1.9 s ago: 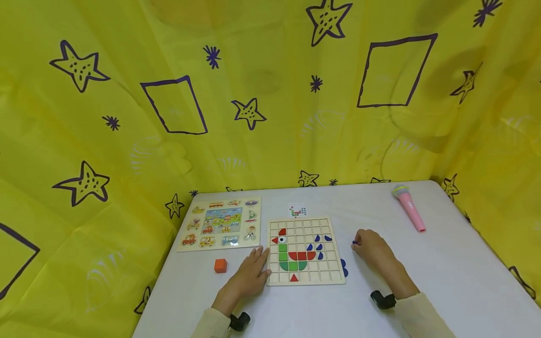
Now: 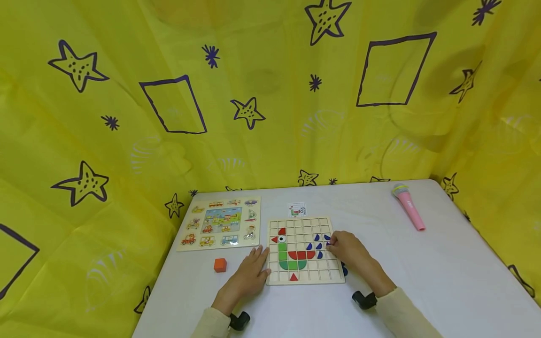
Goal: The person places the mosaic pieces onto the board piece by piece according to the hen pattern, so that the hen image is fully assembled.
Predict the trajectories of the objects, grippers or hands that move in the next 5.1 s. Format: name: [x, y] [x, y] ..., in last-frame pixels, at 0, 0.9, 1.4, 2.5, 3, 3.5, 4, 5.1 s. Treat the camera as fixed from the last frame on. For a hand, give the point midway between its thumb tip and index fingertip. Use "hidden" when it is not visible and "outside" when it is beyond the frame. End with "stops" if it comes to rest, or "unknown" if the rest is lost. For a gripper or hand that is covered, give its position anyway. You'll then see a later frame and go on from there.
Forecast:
blue semicircle mosaic piece: [342, 264] [342, 264] [345, 261] [354, 248] [353, 246] [353, 247] [340, 247] [330, 253]
right hand: [334, 249] [347, 254] [351, 258] [361, 246] [358, 251] [358, 252] [345, 254] [336, 259]

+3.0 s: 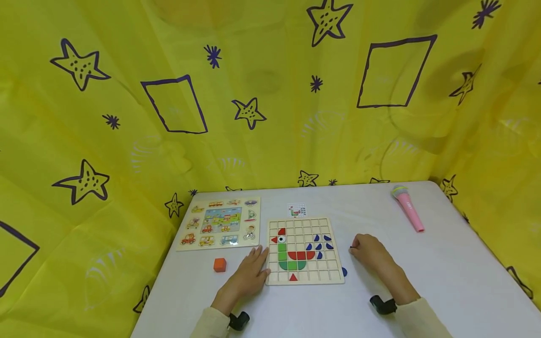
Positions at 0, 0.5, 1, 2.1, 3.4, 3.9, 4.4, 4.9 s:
blue semicircle mosaic piece: [353, 247] [353, 248] [340, 248] [330, 253] stops
blue semicircle mosaic piece: [345, 271] [345, 271] [345, 271] [345, 271] [345, 270] [345, 271] [353, 261] [352, 258]
right hand: [357, 251] [358, 253] [344, 254] [336, 259] [350, 271] [349, 274] [356, 265] [359, 261]

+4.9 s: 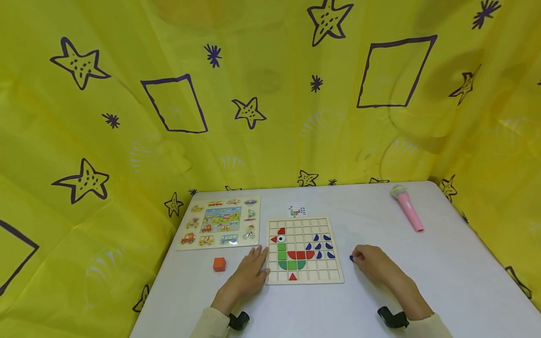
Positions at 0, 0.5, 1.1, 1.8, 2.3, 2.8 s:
blue semicircle mosaic piece: [352, 257] [354, 254] [350, 257] [331, 262] [332, 262] hidden
right hand: [358, 260] [360, 260] [356, 262] [337, 268] [336, 266] unknown

